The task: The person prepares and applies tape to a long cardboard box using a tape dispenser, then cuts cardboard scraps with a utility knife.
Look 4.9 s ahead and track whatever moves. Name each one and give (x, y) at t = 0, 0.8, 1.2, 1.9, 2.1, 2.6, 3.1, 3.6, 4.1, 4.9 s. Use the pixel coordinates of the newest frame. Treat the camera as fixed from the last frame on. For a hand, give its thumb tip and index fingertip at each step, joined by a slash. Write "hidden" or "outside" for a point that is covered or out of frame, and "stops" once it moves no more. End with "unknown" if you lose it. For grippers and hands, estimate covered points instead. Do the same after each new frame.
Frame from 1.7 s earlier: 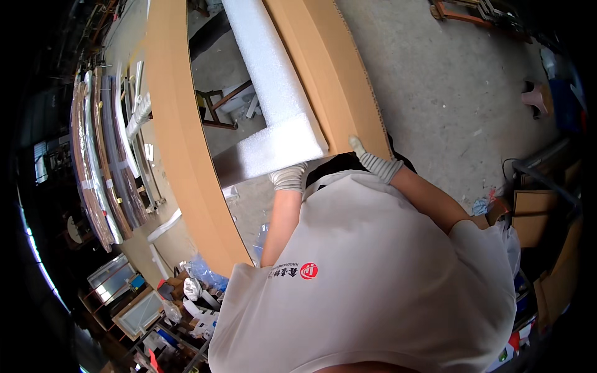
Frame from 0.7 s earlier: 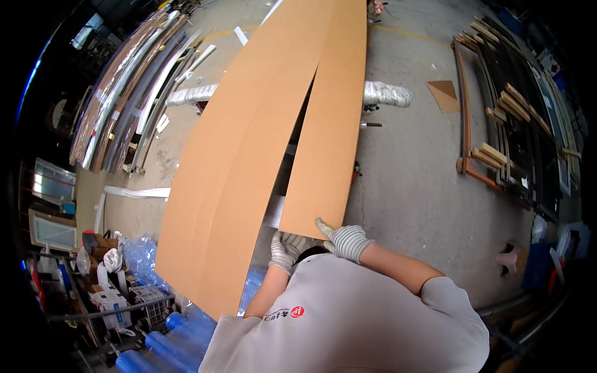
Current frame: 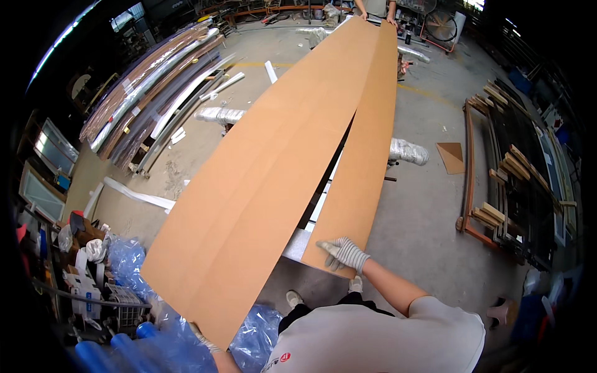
long brown cardboard sheet: (298, 126) (239, 117) (249, 98) (229, 124) (225, 154) (222, 152) (223, 164) (217, 162) (243, 149) (242, 138)
black tape dispenser with yellow tape roll: hidden (277, 172) (277, 172) (277, 172) (277, 172) (277, 172) (277, 172) (277, 172) (277, 172) (216, 212)
left hand: (192, 323)/(199, 308) (196, 210)/(203, 209) (195, 220)/(203, 218) (204, 207)/(203, 202) (207, 211)/(206, 205) (211, 211)/(211, 211) (233, 230)/(237, 228) (225, 228)/(228, 228) (227, 238)/(239, 217) (241, 193)/(255, 201)
right hand: (324, 245)/(320, 248) (345, 216)/(346, 229) (331, 184)/(340, 198) (294, 263)/(290, 269) (305, 264)/(296, 260) (298, 236)/(291, 227) (292, 238)/(286, 231) (291, 240)/(284, 235) (285, 226)/(290, 222) (214, 227)/(231, 222)

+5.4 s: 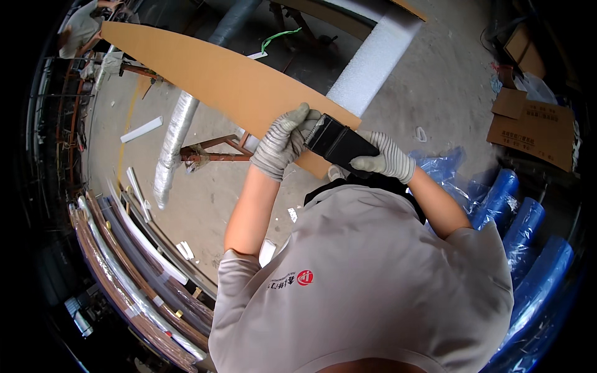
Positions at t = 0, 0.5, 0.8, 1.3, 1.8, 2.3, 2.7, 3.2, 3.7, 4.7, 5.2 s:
black tape dispenser with yellow tape roll: (340, 145) (371, 130) (358, 129) (359, 92) (351, 74) (317, 72) (317, 89) (342, 89) (315, 82) (292, 101) (293, 112)
left hand: (304, 112)/(314, 107) (343, 133)/(347, 111) (341, 133)/(342, 114) (301, 102)/(306, 82) (338, 101)/(324, 70) (256, 89)/(268, 63) (269, 114)/(251, 56) (318, 129)/(259, 40) (313, 117)/(284, 62) (311, 134)/(266, 69) (309, 141)/(281, 72)
right hand: (355, 159)/(346, 144) (403, 110)/(364, 111) (380, 122)/(359, 103) (380, 112)/(384, 74) (358, 78)/(358, 44) (333, 108)/(360, 59) (342, 121)/(366, 69) (358, 113)/(368, 73) (359, 103)/(345, 77) (333, 117)/(326, 65) (331, 110)/(313, 80)

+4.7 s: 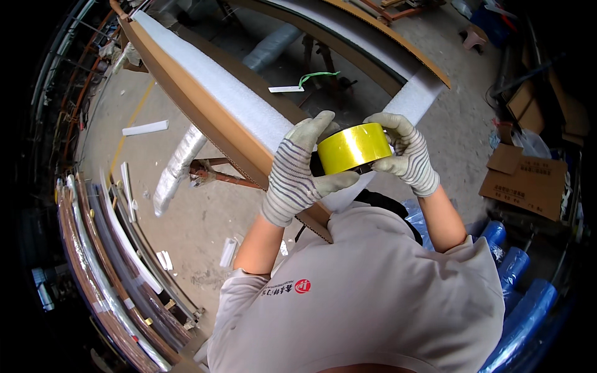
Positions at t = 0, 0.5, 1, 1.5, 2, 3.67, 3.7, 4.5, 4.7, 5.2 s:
black tape dispenser with yellow tape roll: (351, 150) (353, 162) (363, 169) (372, 168) (382, 168) (385, 161) (384, 161) (384, 194) (387, 208) (383, 206)
left hand: (354, 181)/(329, 113) (350, 187)/(340, 119) (357, 190)/(358, 120) (366, 190)/(359, 123) (373, 191)/(380, 124) (381, 195)/(378, 138) (381, 193)/(378, 137) (379, 224)/(391, 169) (385, 230)/(388, 141) (388, 233)/(396, 129)
right hand: (372, 168)/(373, 120) (380, 164)/(366, 133) (377, 154)/(373, 143) (388, 155)/(387, 148) (395, 153)/(395, 146) (432, 131)/(431, 129) (433, 130)/(435, 128) (421, 181)/(410, 156) (409, 186)/(398, 173) (399, 204)/(407, 190)

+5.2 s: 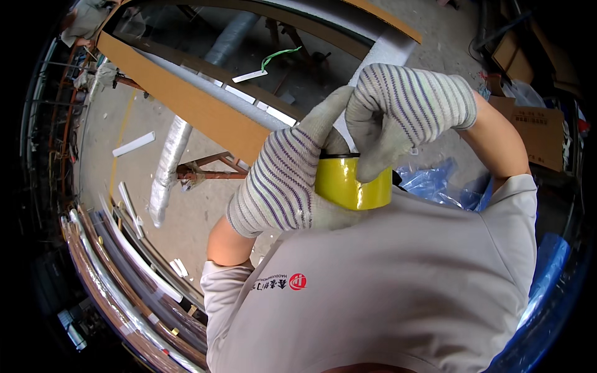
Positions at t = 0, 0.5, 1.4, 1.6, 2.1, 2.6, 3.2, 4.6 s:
black tape dispenser with yellow tape roll: (352, 181) (354, 179) (351, 149) (356, 154) (332, 134) (345, 151) (307, 136) (333, 177)
left hand: (362, 211)/(355, 92) (357, 212)/(348, 91) (370, 172)/(322, 69) (370, 171)/(329, 69) (347, 166)/(317, 72) (365, 176)/(349, 88) (319, 162)/(297, 89) (342, 205)/(313, 93)
right hand: (370, 176)/(380, 159) (374, 156)/(370, 153) (379, 146)/(369, 121) (377, 143)/(370, 127) (378, 151)/(373, 132) (350, 136)/(350, 126) (387, 153)/(378, 112) (345, 159)/(330, 146)

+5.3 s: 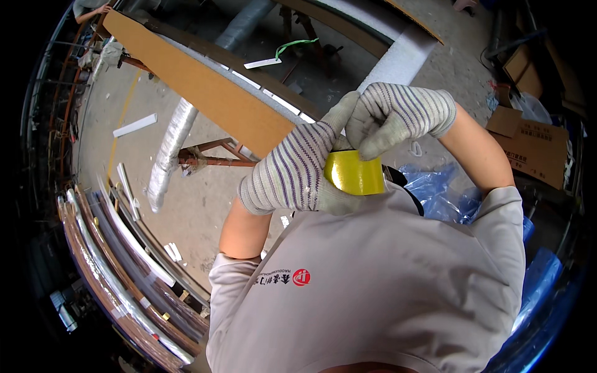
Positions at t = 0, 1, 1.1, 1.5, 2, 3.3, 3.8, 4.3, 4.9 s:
black tape dispenser with yellow tape roll: (354, 172) (344, 160) (347, 159) (348, 164) (333, 150) (340, 168) (347, 176) (346, 178) (338, 159)
left hand: (359, 208)/(346, 100) (354, 195)/(336, 102) (355, 189)/(338, 97) (358, 187)/(338, 100) (345, 178)/(326, 91) (346, 193)/(335, 94) (351, 199)/(341, 101) (343, 203)/(348, 115) (345, 186)/(333, 107)
right hand: (361, 157)/(358, 158) (370, 165)/(360, 146) (371, 163)/(362, 147) (364, 157)/(358, 148) (365, 162)/(362, 137) (359, 155)/(342, 132) (351, 180)/(353, 164) (356, 179)/(352, 169) (362, 167)/(351, 146)

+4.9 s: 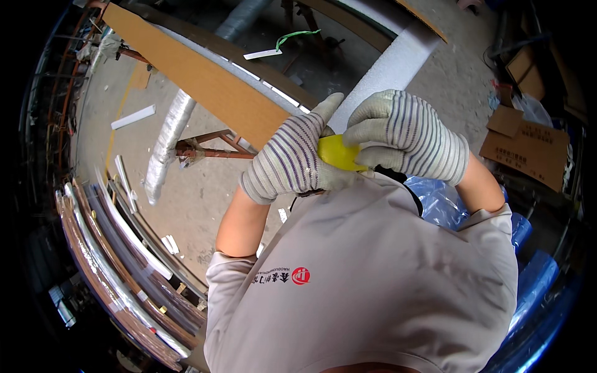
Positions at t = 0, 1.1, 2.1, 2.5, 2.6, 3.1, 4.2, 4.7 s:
black tape dispenser with yellow tape roll: (340, 153) (334, 149) (337, 150) (346, 160) (348, 164) (347, 172) (338, 147) (324, 144)
left hand: (346, 181)/(336, 99) (341, 168)/(332, 96) (346, 180)/(332, 87) (352, 192)/(340, 95) (352, 193)/(343, 95) (351, 199)/(347, 97) (348, 177)/(331, 83) (338, 167)/(317, 87)
right hand: (365, 161)/(355, 140) (383, 158)/(383, 149) (376, 128)/(367, 109) (363, 158)/(358, 135) (360, 165)/(359, 147) (359, 175)/(358, 163) (347, 145)/(348, 128) (346, 156)/(339, 145)

